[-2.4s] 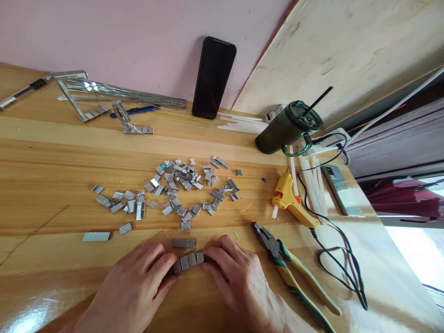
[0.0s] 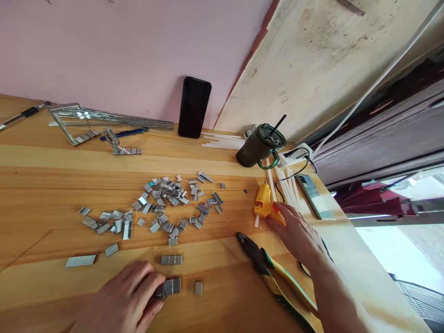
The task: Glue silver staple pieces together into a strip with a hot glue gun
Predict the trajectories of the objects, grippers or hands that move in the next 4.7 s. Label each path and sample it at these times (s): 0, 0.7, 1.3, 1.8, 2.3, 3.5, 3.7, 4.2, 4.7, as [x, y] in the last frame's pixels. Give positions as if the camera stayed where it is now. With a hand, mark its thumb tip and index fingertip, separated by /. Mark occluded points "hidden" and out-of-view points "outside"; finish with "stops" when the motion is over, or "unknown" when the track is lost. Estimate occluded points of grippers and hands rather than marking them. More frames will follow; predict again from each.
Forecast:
small silver staple piece: hidden hidden [181, 251] [162, 283] [161, 290] [167, 295] [165, 288] [167, 292] [163, 299]
left hand: [160, 289]/[160, 287] [156, 270]/[152, 279] [153, 281]/[156, 278] [152, 282]/[164, 284] [149, 288]/[159, 294] [159, 291]/[157, 304] [159, 291]/[156, 306] [158, 290]/[161, 303] [146, 300]/[157, 312]
right hand: [271, 216]/[271, 204] [200, 236]/[194, 238] [187, 253]/[175, 248] [164, 294]/[155, 257] [150, 309]/[164, 296] [170, 294]/[155, 300] [162, 302]/[159, 300] [165, 299]/[167, 307] [168, 299]/[165, 315]

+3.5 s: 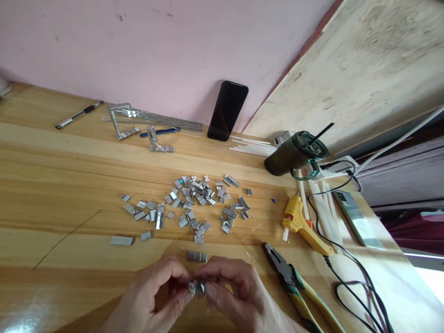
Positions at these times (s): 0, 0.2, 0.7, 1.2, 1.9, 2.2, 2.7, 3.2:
small silver staple piece: [198, 288] [196, 281] [196, 285] [193, 291] [212, 281] [197, 289] [198, 299] [192, 293]
left hand: [191, 283]/[188, 294] [189, 282]/[184, 296] [188, 281]/[189, 294] [178, 288]/[187, 301] [192, 272]/[181, 293] [201, 287]/[188, 300] [201, 289]/[184, 305] [183, 289]/[187, 304]
right hand: [203, 287]/[187, 290] [197, 293]/[190, 291] [195, 292]/[196, 300] [198, 292]/[196, 307] [211, 296]/[208, 285] [199, 304]/[197, 291] [200, 314]/[197, 304] [197, 292]/[193, 302]

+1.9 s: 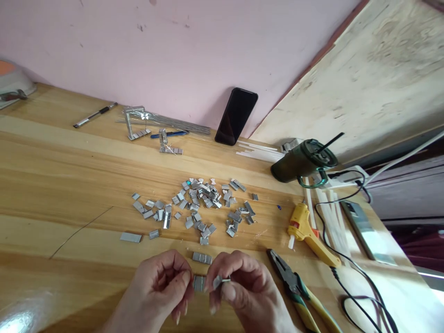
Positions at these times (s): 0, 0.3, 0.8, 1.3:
small silver staple piece: [220, 281] [204, 288] [205, 298] [197, 293]
left hand: [200, 272]/[188, 291] [209, 287]/[195, 299] [209, 289]/[191, 304] [189, 289]/[193, 303]
right hand: [219, 296]/[215, 286] [206, 303]/[204, 291] [207, 313]/[203, 304] [203, 293]/[199, 301]

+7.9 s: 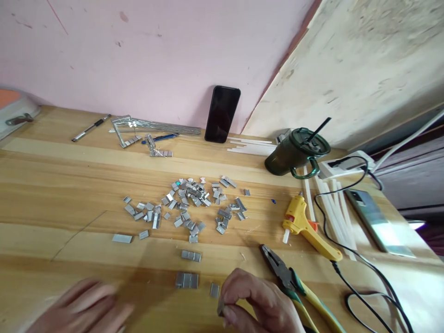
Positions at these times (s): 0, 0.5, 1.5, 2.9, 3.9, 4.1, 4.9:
small silver staple piece: [221, 307] [219, 309] [220, 310] [216, 293] [212, 273] [203, 277] [202, 280]
right hand: [223, 308]/[223, 316] [223, 309]/[224, 319] [223, 309]/[226, 319] [219, 296]/[221, 301] [217, 274]/[209, 272] [210, 279]/[200, 280] [207, 282]/[198, 280]

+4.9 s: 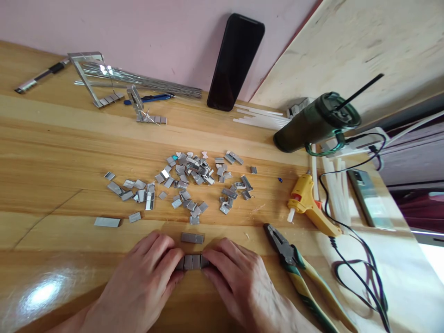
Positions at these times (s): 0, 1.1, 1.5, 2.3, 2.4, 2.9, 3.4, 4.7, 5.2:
left hand: [168, 259]/[182, 262] [175, 258]/[186, 255] [180, 264]/[190, 250] [172, 262]/[182, 263] [172, 261]/[182, 263] [172, 262]/[183, 264] [178, 260]/[183, 262] [184, 272]/[184, 266] unknown
right hand: [210, 264]/[199, 263] [214, 263]/[206, 264] [214, 268]/[209, 265] [215, 265]/[207, 266] [214, 266]/[206, 267] [213, 266]/[205, 266] [216, 260]/[209, 260] [238, 263]/[235, 262] [227, 269]/[225, 272]

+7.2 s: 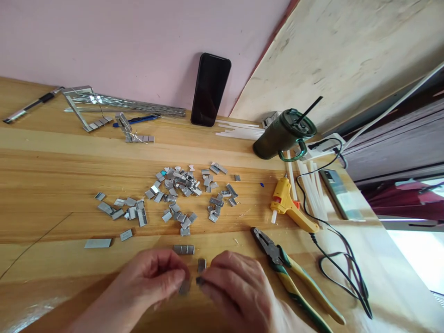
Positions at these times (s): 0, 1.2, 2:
small silver staple piece: [199, 280] [201, 247] [204, 245]
left hand: [193, 267]/[182, 288] [174, 247]/[176, 251] [173, 251]/[164, 246]
right hand: [206, 276]/[198, 276] [206, 250]/[201, 250] [288, 212]/[290, 196]

